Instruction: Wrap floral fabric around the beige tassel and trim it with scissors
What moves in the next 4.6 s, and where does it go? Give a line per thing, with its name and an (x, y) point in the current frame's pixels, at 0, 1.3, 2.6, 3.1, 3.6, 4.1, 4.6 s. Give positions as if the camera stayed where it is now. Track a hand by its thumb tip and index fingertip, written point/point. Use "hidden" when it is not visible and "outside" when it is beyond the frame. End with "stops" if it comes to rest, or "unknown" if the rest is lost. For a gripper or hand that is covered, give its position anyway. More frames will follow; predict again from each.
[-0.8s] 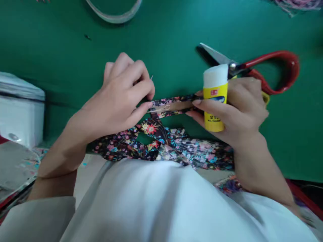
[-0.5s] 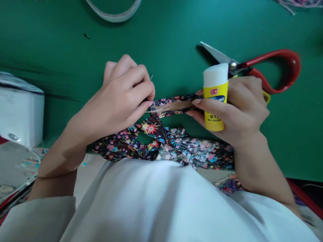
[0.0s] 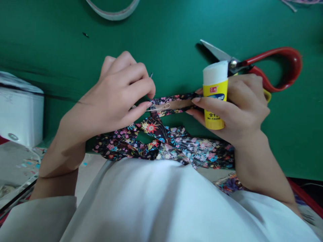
beige tassel: (155, 108) (156, 107) (139, 107) stops
left hand: (148, 100)/(150, 97) (148, 98)/(146, 102) (157, 99)/(151, 91) (155, 101)/(149, 93) (152, 97)/(148, 93) (153, 95)/(146, 94) (144, 95)/(150, 93)

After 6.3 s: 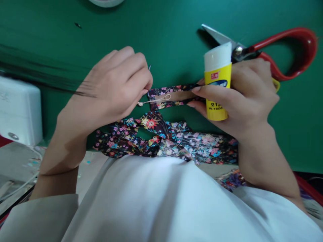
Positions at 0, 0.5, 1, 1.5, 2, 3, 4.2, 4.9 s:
yellow glue stick: (218, 82) (217, 82) (219, 81) (218, 84) (218, 132) (176, 126) (258, 115) (241, 104)
fabric-edged cardboard strip: (177, 95) (177, 96) (178, 95) (177, 95) (177, 97) (182, 96) stops
left hand: (146, 88)/(142, 89) (156, 87)/(152, 83) (150, 89)/(147, 88) (147, 89)/(146, 89) (148, 112)/(146, 91) (149, 107)/(149, 97) (156, 106)/(151, 95) (152, 107)/(152, 95)
right hand: (193, 105)/(192, 84) (194, 104)/(189, 84) (191, 106)/(192, 85) (191, 104)/(194, 86) (183, 125)/(188, 112) (156, 120)/(160, 109) (221, 106)/(237, 92) (205, 101)/(212, 91)

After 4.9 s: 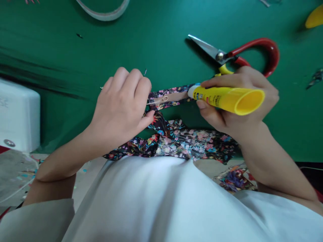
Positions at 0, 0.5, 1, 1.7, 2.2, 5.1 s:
yellow glue stick: (226, 99) (198, 103) (271, 80) (190, 97) (173, 87) outside
fabric-edged cardboard strip: (176, 96) (166, 98) (176, 95) (158, 99) (153, 99) (176, 100)
left hand: (149, 107)/(148, 95) (150, 107)/(148, 96) (149, 106)/(146, 97) (149, 108)/(148, 97) (151, 106)/(143, 95) (156, 117)/(161, 114)
right hand: (197, 99)/(201, 89) (172, 106)/(177, 95) (243, 87)/(232, 67) (168, 105)/(169, 89) (157, 104)/(159, 89) (174, 149)/(195, 140)

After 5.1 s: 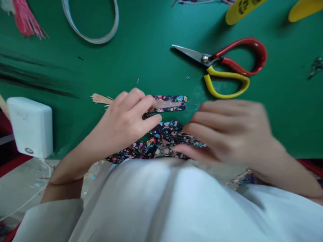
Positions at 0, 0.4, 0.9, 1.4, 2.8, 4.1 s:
black floral fabric: (163, 136) (162, 136) (163, 128) (164, 125) (163, 116) (162, 115)
left hand: (150, 120)/(155, 117) (150, 122)/(148, 125) (146, 119)/(143, 111) (145, 123)/(149, 125) (139, 106)/(143, 101) (139, 106)/(140, 97)
right hand: (169, 150)/(190, 139) (172, 141)/(174, 144) (178, 121)/(188, 121) (178, 120)/(187, 117) (188, 101)/(187, 100) (189, 98)/(189, 97)

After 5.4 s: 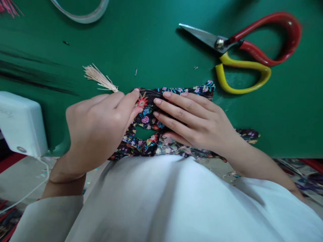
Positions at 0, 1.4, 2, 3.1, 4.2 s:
black floral fabric: (154, 118) (161, 121) (164, 120) (177, 121) (175, 122)
left hand: (138, 111)/(137, 93) (167, 136)/(162, 99) (175, 137)/(167, 94) (178, 141)/(183, 97) (181, 136)/(201, 97)
right hand: (162, 135)/(154, 116) (165, 128)/(155, 115) (175, 130)/(169, 118) (196, 112)/(197, 106) (198, 108)/(199, 105)

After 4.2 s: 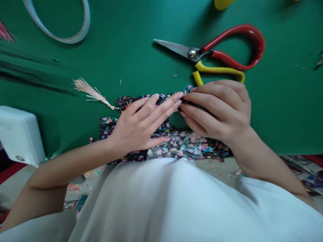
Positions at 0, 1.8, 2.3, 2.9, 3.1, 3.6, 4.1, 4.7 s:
black floral fabric: (161, 126) (144, 134) (149, 130) (152, 138) (152, 139) (152, 145) (152, 145) (149, 147)
beige tassel: (92, 91) hidden hidden (129, 98) (129, 98) (131, 100) stops
left hand: (168, 138)/(182, 102) (135, 122)/(113, 126) (138, 116)/(129, 119) (148, 127)/(137, 141) (149, 128)/(136, 140) (149, 130)/(136, 142) (150, 126)/(136, 139) (150, 126)/(136, 137)
right hand: (181, 112)/(181, 109) (149, 146)/(168, 145) (147, 133)/(168, 142) (144, 135)/(163, 140) (144, 138)/(162, 140) (148, 135)/(169, 138) (152, 139)/(173, 141) (141, 131)/(166, 136)

